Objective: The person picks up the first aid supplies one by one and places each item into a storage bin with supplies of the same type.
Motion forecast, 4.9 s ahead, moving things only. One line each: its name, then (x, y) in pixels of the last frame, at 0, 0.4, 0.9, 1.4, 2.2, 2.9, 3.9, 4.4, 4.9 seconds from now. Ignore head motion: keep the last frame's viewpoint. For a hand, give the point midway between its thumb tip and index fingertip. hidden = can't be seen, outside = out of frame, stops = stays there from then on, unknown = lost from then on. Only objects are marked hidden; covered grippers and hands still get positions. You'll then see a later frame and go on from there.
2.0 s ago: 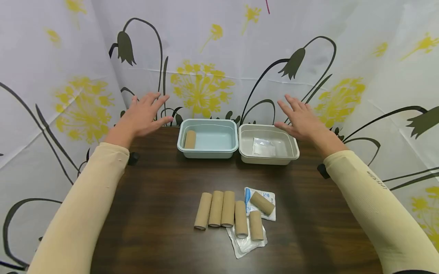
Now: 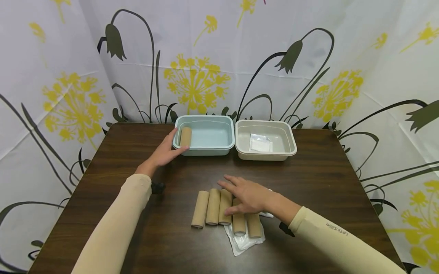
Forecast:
brown bandage roll: (225, 207) (225, 208) (225, 208) (222, 179) (210, 137) stops
right hand: (213, 195) (211, 207) (211, 205) (208, 179) (199, 137) (196, 142) (235, 186) (249, 202) (246, 201)

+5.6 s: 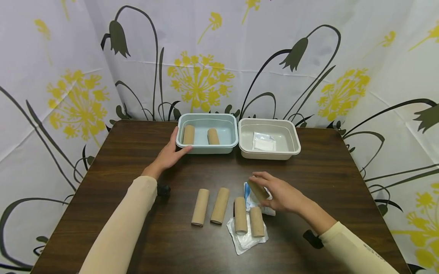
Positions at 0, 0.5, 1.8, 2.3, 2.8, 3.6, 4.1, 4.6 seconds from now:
short brown bandage roll: (259, 191) (239, 162) (225, 138) stops
right hand: (245, 190) (227, 161) (218, 136) (217, 148) (214, 148) (219, 167) (216, 196) (209, 206)

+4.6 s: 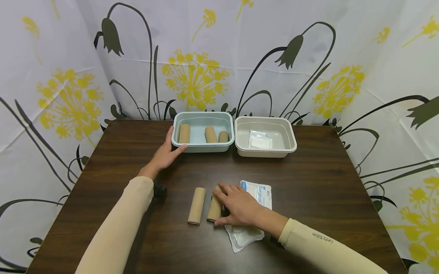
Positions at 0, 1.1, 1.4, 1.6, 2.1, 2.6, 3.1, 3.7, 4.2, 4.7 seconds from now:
brown bandage roll: (215, 205) (215, 203) (215, 188) (214, 172) (207, 141) (200, 134) stops
right hand: (206, 205) (207, 202) (206, 188) (206, 172) (198, 142) (191, 133) (194, 140) (201, 155) (198, 188) (187, 208)

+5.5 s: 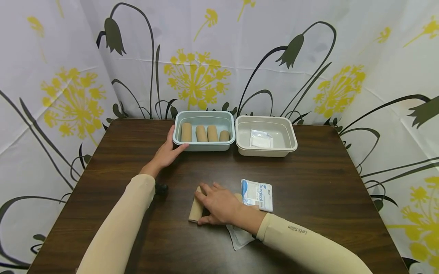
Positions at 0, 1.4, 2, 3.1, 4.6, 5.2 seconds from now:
brown bandage roll: (197, 205) (208, 172) (223, 135) (222, 129) stops
right hand: (189, 205) (200, 174) (213, 137) (211, 140) (224, 180) (227, 210)

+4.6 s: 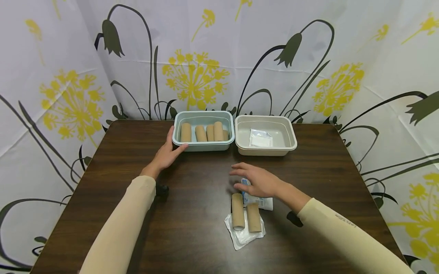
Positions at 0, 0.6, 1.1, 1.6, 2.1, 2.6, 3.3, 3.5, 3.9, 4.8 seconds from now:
brown bandage roll: (238, 212) (237, 213) (237, 214) (237, 213) (231, 197) (222, 160) (208, 132) (203, 131) (202, 130) (194, 132)
right hand: (223, 179) (227, 210) (226, 214) (225, 213) (220, 196) (211, 163) (198, 132) (193, 131) (193, 131) (192, 145)

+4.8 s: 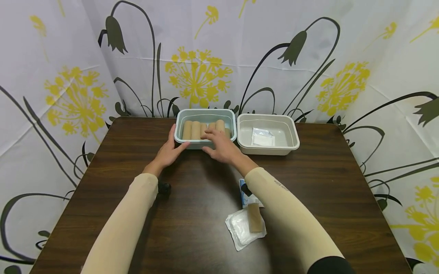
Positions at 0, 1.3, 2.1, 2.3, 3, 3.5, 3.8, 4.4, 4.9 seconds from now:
short brown bandage roll: (254, 218) (255, 218) (254, 217) (252, 211) (233, 182) (220, 143) (215, 131) stops
right hand: (194, 143) (244, 221) (242, 216) (240, 213) (222, 181) (210, 143) (208, 131) (208, 134) (216, 147)

